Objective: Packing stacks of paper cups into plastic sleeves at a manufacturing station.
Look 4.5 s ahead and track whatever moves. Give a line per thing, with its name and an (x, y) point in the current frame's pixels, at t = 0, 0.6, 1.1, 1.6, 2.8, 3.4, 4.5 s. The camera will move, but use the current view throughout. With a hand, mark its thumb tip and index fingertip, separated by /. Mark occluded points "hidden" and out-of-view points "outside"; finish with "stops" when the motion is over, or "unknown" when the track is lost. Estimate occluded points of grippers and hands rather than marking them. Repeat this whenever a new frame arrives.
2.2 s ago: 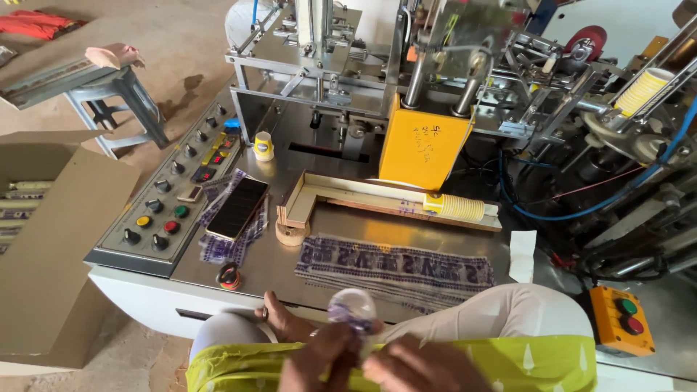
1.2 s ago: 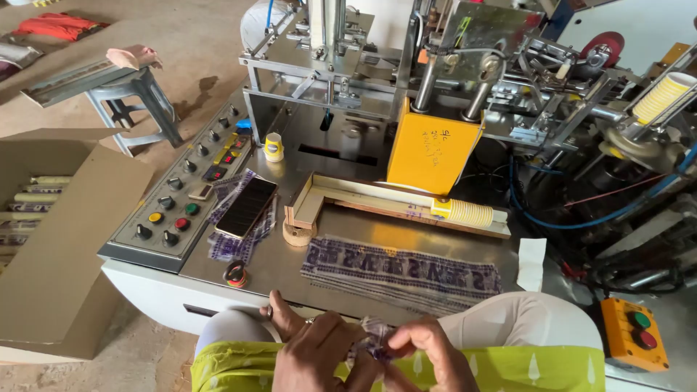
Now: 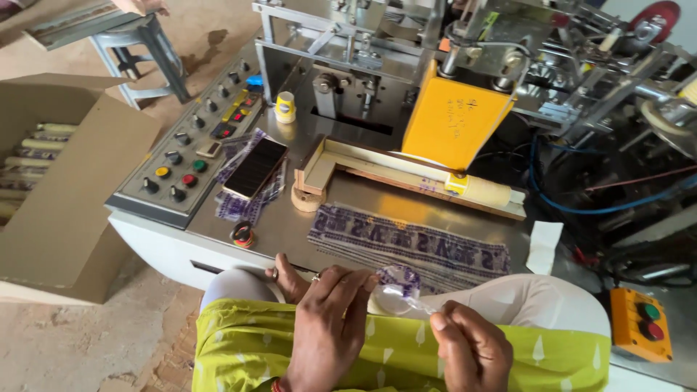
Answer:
sleeved stack of paper cups: (397, 290) (373, 233) outside outside hidden hidden hidden
purple-printed plastic sleeve: (409, 241) (409, 241) (409, 241) (409, 241) (400, 232) (399, 238) (385, 237)
left hand: (365, 288)/(365, 273) (369, 299)/(348, 259) outside (305, 251)/(306, 243) (344, 263)/(342, 258) (342, 255)/(345, 235) (343, 235)/(341, 246)
right hand: (448, 322)/(452, 346) (330, 299)/(308, 296) (276, 255)/(272, 273) (441, 272)/(445, 263) (390, 236)/(392, 226) (392, 254)/(395, 249) (414, 212)/(415, 206)

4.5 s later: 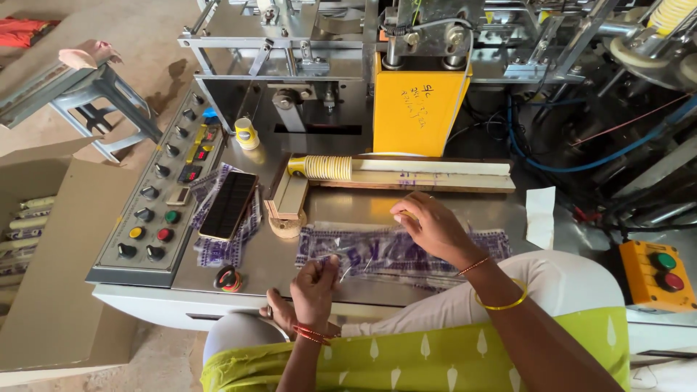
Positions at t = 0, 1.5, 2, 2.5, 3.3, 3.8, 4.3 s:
purple-printed plastic sleeve: (376, 250) (382, 230) (381, 229) (378, 232) (380, 280) (324, 286) (295, 286)
left hand: (332, 259)/(333, 270) (352, 266)/(341, 274) (352, 265)/(351, 256) (346, 275)/(350, 270) (332, 277)/(331, 278) stops
right hand: (397, 221)/(396, 214) (362, 260)/(366, 252) (360, 264)/(372, 265) (362, 274)/(377, 280) (362, 235)/(363, 227) (325, 178)/(329, 160) (338, 184)/(338, 162)

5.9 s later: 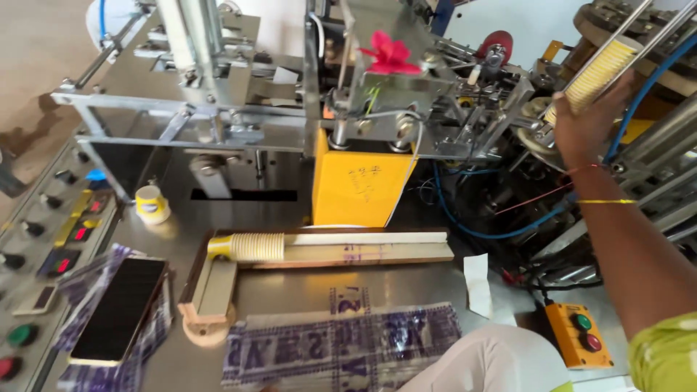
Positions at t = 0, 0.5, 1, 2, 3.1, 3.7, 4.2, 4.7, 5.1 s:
long stack of yellow paper cups: (594, 78) outside (613, 59) (336, 258) (302, 264) stops
purple-printed plastic sleeve: hidden hidden (357, 349) (354, 383) (356, 387) (356, 388) (357, 387) (355, 390) (361, 384)
right hand: (561, 107)/(627, 77) (554, 64)/(612, 42) (479, 172)/(492, 148) (374, 246)/(373, 240) (358, 260)/(364, 249) (371, 257)/(370, 249) (362, 259)/(364, 252) (364, 255)/(359, 251) (370, 257)/(374, 249)

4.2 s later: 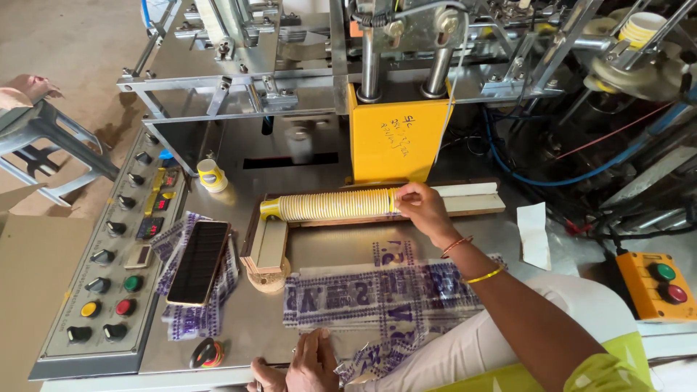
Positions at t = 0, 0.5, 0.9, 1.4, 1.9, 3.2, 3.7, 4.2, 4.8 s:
long stack of yellow paper cups: (335, 205) (334, 207) (335, 203) (320, 228) (311, 280) outside outside outside outside
purple-printed plastic sleeve: (397, 319) (395, 321) (400, 315) (398, 335) (383, 344) (373, 314) (385, 376) outside outside
left hand: (322, 336)/(320, 338) (320, 335)/(319, 334) (320, 337)/(317, 335) (320, 332)/(318, 329) (320, 334)/(321, 330) outside unknown
right hand: (397, 203)/(399, 196) (397, 198)/(392, 194) (404, 199)/(408, 191) (358, 208)/(342, 210) (280, 260)/(263, 270) outside/(402, 331) unknown

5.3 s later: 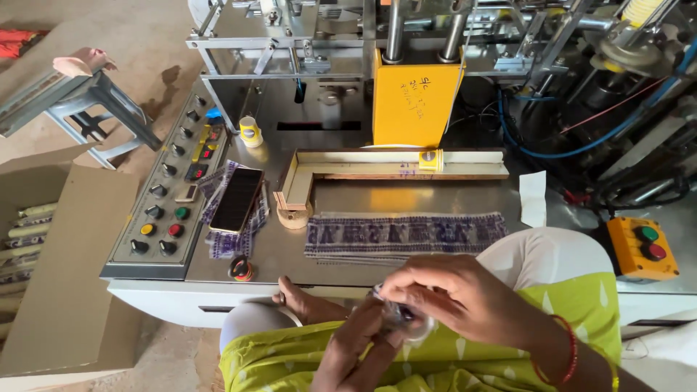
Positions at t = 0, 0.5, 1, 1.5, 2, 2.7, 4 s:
long stack of yellow paper cups: (405, 319) (370, 314) (373, 295) (370, 294) (389, 288) outside hidden
purple-printed plastic sleeve: (401, 315) (368, 305) (373, 285) (372, 286) (398, 276) outside hidden
left hand: (396, 341)/(400, 316) (364, 319)/(364, 299) (364, 314)/(376, 300) (325, 288)/(326, 279) (357, 321)/(330, 278) (58, 333)/(62, 330) (335, 281)/(332, 277)
right hand: (401, 304)/(384, 294) (386, 313)/(373, 282) (395, 314)/(403, 305) (414, 302)/(419, 312) unknown

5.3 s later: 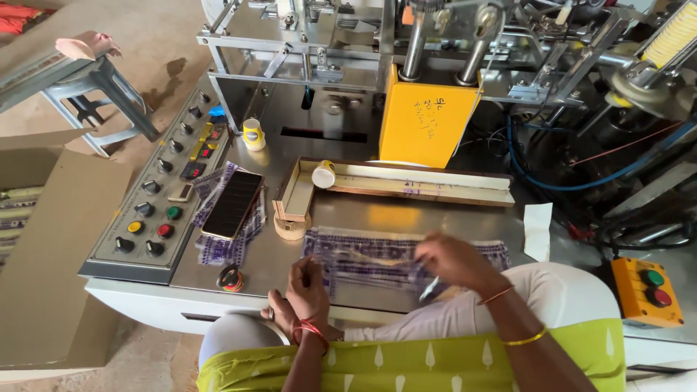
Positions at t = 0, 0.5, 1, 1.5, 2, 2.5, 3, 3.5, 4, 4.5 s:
purple-printed plastic sleeve: (376, 267) (383, 255) (370, 253) (406, 230) (425, 233) (422, 232) (420, 234) (424, 243) (448, 254) (447, 267)
left hand: (317, 264)/(314, 258) (321, 262)/(318, 261) (313, 260)/(311, 263) (315, 263)/(313, 257) (337, 264)/(333, 256) (328, 266)/(324, 261) (337, 267)/(321, 247) (347, 270)/(340, 276) (372, 286)/(362, 290) (365, 275)/(364, 270)
right hand: (422, 262)/(420, 257) (398, 280)/(405, 231) (387, 283)/(388, 249) (505, 211)/(502, 203) (532, 194)/(530, 192) (535, 197)/(532, 194) (534, 198)/(530, 196) (501, 201)/(509, 194) (371, 280)/(383, 272) (373, 278)/(381, 278)

